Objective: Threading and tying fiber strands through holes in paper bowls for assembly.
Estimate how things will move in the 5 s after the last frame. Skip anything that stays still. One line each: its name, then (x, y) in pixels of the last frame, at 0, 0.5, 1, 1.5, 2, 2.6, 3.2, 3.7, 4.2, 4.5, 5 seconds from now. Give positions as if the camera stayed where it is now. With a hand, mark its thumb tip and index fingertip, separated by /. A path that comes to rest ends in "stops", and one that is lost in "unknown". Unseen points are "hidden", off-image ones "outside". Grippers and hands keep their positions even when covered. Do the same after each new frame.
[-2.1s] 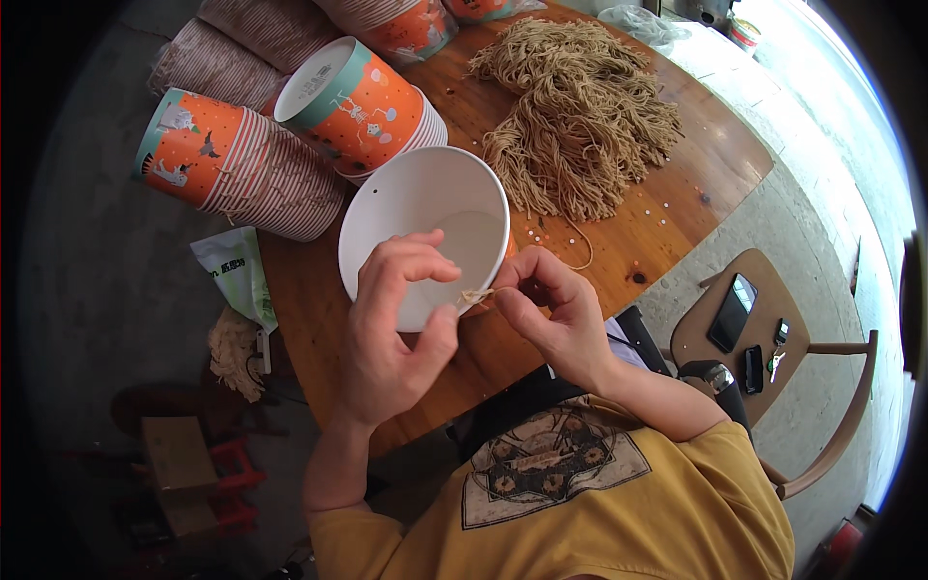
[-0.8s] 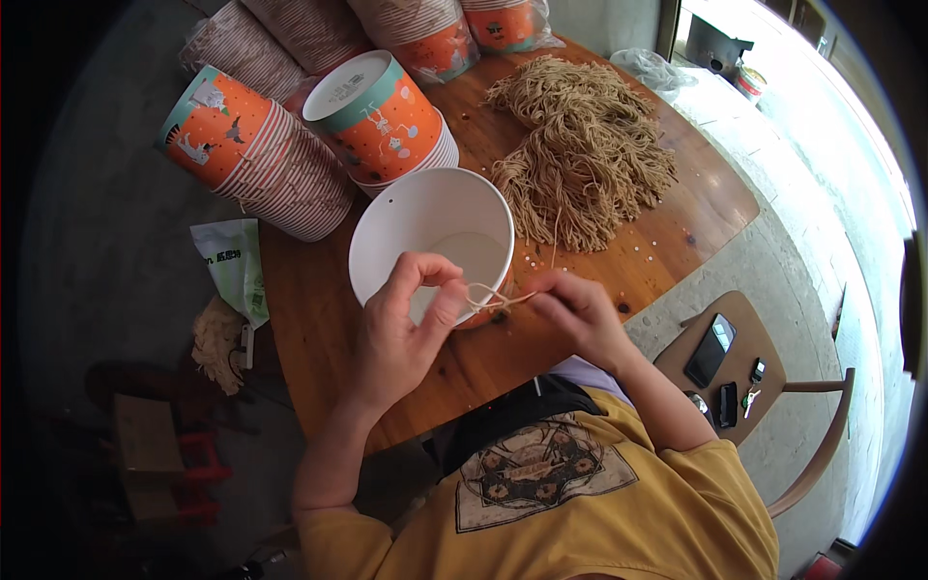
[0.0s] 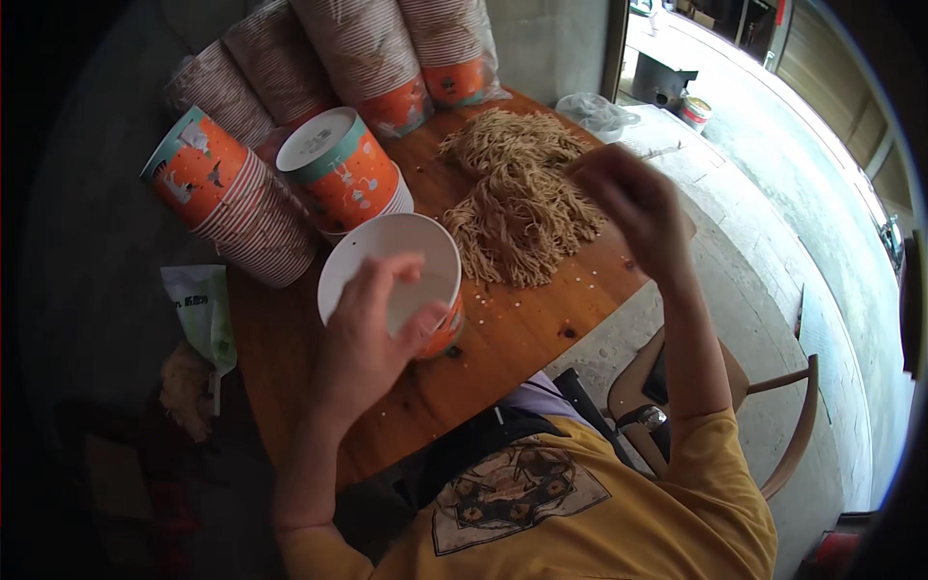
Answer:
tan fiber strand: (616, 162) (519, 198) (494, 269) (488, 224) (485, 215) (527, 234) (513, 189) (506, 286) (510, 321) (521, 320) (512, 316)
left hand: (452, 309)/(426, 262) (501, 230)/(518, 277) (454, 373)/(477, 393) (473, 199)/(478, 164) (485, 260)/(519, 281) (519, 375)/(537, 394) (498, 222)/(530, 242) (466, 344)/(488, 363) (467, 383)/(457, 398) (474, 388)/(451, 390) (458, 380)/(446, 377)
right hand: (594, 176)/(583, 171) (546, 179)/(539, 164) (542, 169)/(540, 162) (495, 217)/(484, 193) (513, 183)/(508, 165) (532, 111)/(530, 101) (534, 149)/(523, 137) (549, 229)/(542, 224) (574, 258)/(552, 241) (481, 367)/(463, 356) (467, 370)/(467, 374)

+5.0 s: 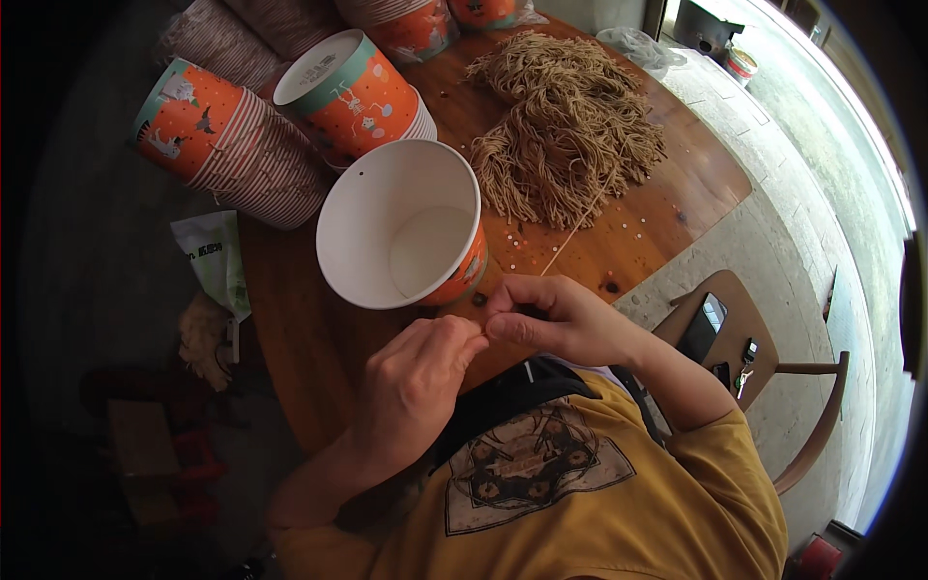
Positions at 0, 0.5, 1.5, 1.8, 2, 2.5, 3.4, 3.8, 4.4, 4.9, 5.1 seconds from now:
orange paper bowl with white interior: (402, 226) (402, 226) (394, 212) (388, 207) (390, 209) (383, 210) (386, 210) (386, 210) (393, 244) stops
tan fiber strand: (548, 268) (562, 258) (524, 215) (505, 214) (507, 209) (508, 211) (504, 212) (508, 212) (457, 246) (454, 240) (426, 224)
left hand: (481, 342)/(467, 339) (432, 295)/(423, 258) (355, 271)/(380, 203) (367, 260)/(389, 212) (377, 263)/(397, 215) (396, 265)/(411, 214) (410, 262)/(424, 216) (405, 232)/(425, 231) (429, 230)/(436, 243) (395, 213)/(398, 230) (378, 195)/(383, 214)
right hand: (492, 331)/(492, 334) (497, 302)/(497, 301) (438, 236)/(447, 239) (423, 248)/(430, 250) (420, 244)/(428, 247) (428, 238)/(438, 244) (434, 239)/(446, 245) (436, 236)/(452, 239) (460, 250)/(460, 251) (486, 226)/(473, 213) (447, 227)/(446, 206)

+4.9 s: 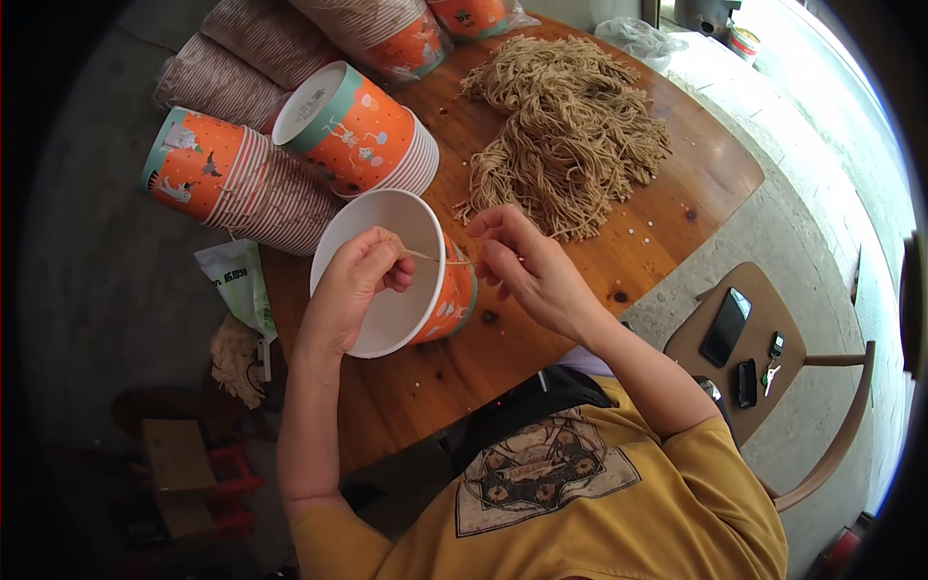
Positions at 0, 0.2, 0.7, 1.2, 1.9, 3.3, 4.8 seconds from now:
orange paper bowl with white interior: (392, 274) (388, 276) (391, 252) stops
tan fiber strand: (455, 262) (425, 250) (425, 218) (451, 221) (469, 225) (473, 233) (479, 230)
left hand: (396, 242)/(401, 257) (377, 227)/(384, 244) (436, 240)/(447, 228) (457, 228)/(476, 227) (457, 220)/(474, 226) (444, 244)/(440, 203) (454, 243)/(453, 223)
right hand: (485, 246)/(473, 234) (445, 253)/(443, 232) (423, 223)/(421, 230) (399, 210)/(387, 209) (481, 241)/(501, 230) (478, 239)/(485, 223) (485, 234)/(495, 229)

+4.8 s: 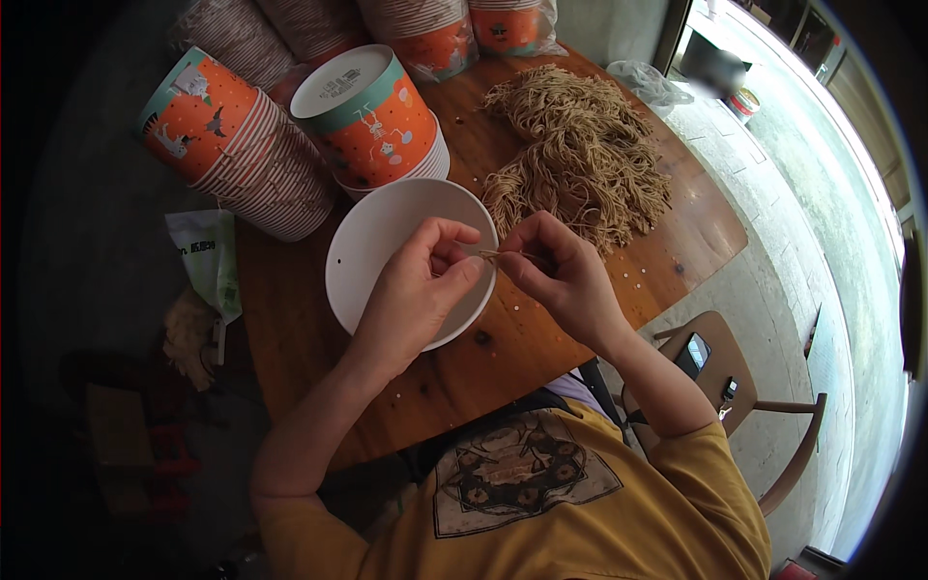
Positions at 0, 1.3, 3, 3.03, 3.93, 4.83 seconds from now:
tan fiber strand: (497, 254) (507, 248) (518, 268) stops
left hand: (470, 261)/(471, 241) (491, 244)/(482, 204) (498, 248)/(484, 214) stops
right hand: (504, 258)/(512, 255) (514, 249)/(518, 232) (518, 282)/(529, 267) (517, 281)/(529, 265) (520, 281)/(520, 259) (524, 282)/(536, 267)

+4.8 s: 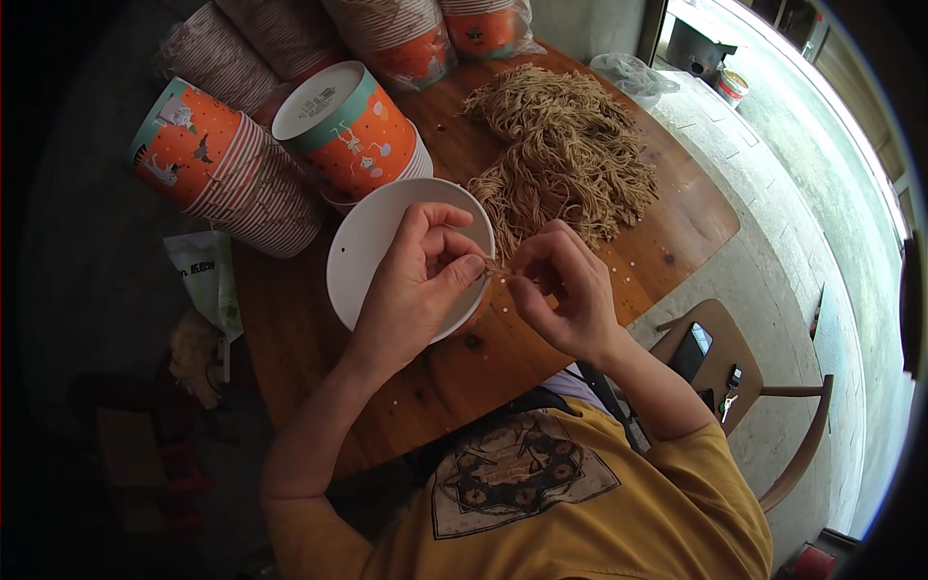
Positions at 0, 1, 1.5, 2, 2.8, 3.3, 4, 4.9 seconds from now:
orange paper bowl with white interior: (410, 261) (410, 261) (410, 261) (410, 261) (410, 261) (410, 261) (396, 262) (368, 271)
tan fiber strand: (500, 270) (490, 266) (488, 273) (492, 278) (495, 277) (492, 283) (490, 280) (418, 336)
right hand: (505, 284)/(515, 268) (500, 266)/(507, 262) (503, 275)/(501, 273) (507, 276)/(499, 278) (499, 287)/(504, 288) (505, 292)/(511, 294) (531, 267)/(520, 250) (455, 301)/(440, 283)

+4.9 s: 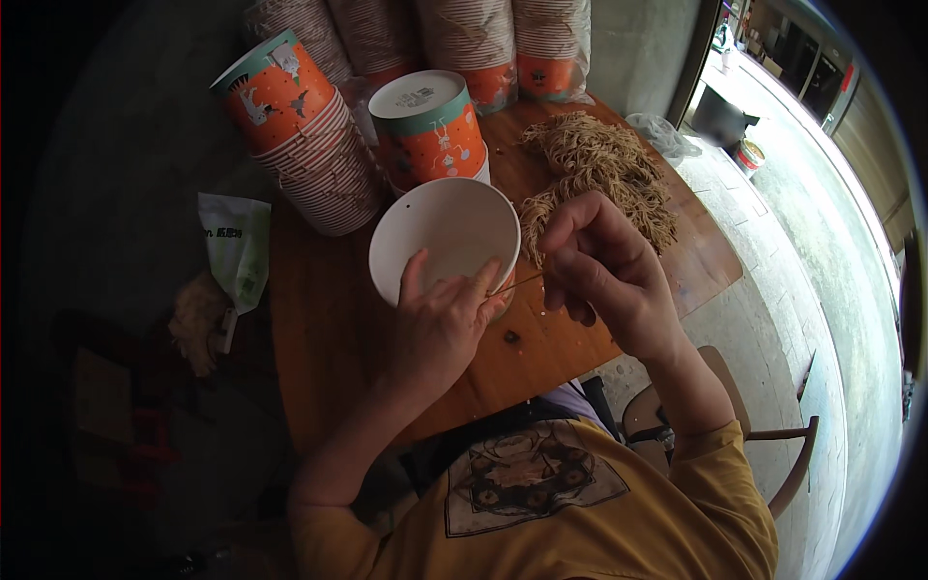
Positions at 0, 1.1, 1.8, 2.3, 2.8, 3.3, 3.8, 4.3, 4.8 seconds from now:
orange paper bowl with white interior: (444, 246) (425, 258) (415, 249) (410, 244) (412, 244) (412, 245) (419, 246) (434, 249) (434, 249)
tan fiber strand: (522, 281) (496, 213) (472, 221) (438, 216) (435, 219) (436, 222) (450, 231) (477, 242) (469, 248)
left hand: (499, 304)/(499, 264) (354, 234)/(363, 236) (427, 292)/(432, 265) (416, 286)/(415, 268) (419, 294)/(428, 262) (422, 297)/(432, 259) (438, 291)/(450, 273) (453, 275)/(448, 275) (469, 247)/(477, 242)
right hand: (561, 254)/(547, 242) (667, 213)/(652, 201) (578, 198)/(571, 203) (462, 283)/(466, 271) (454, 287)/(464, 287) (450, 286)/(459, 289) (458, 287)/(469, 290) (508, 298)/(515, 289) (504, 264)/(504, 256)

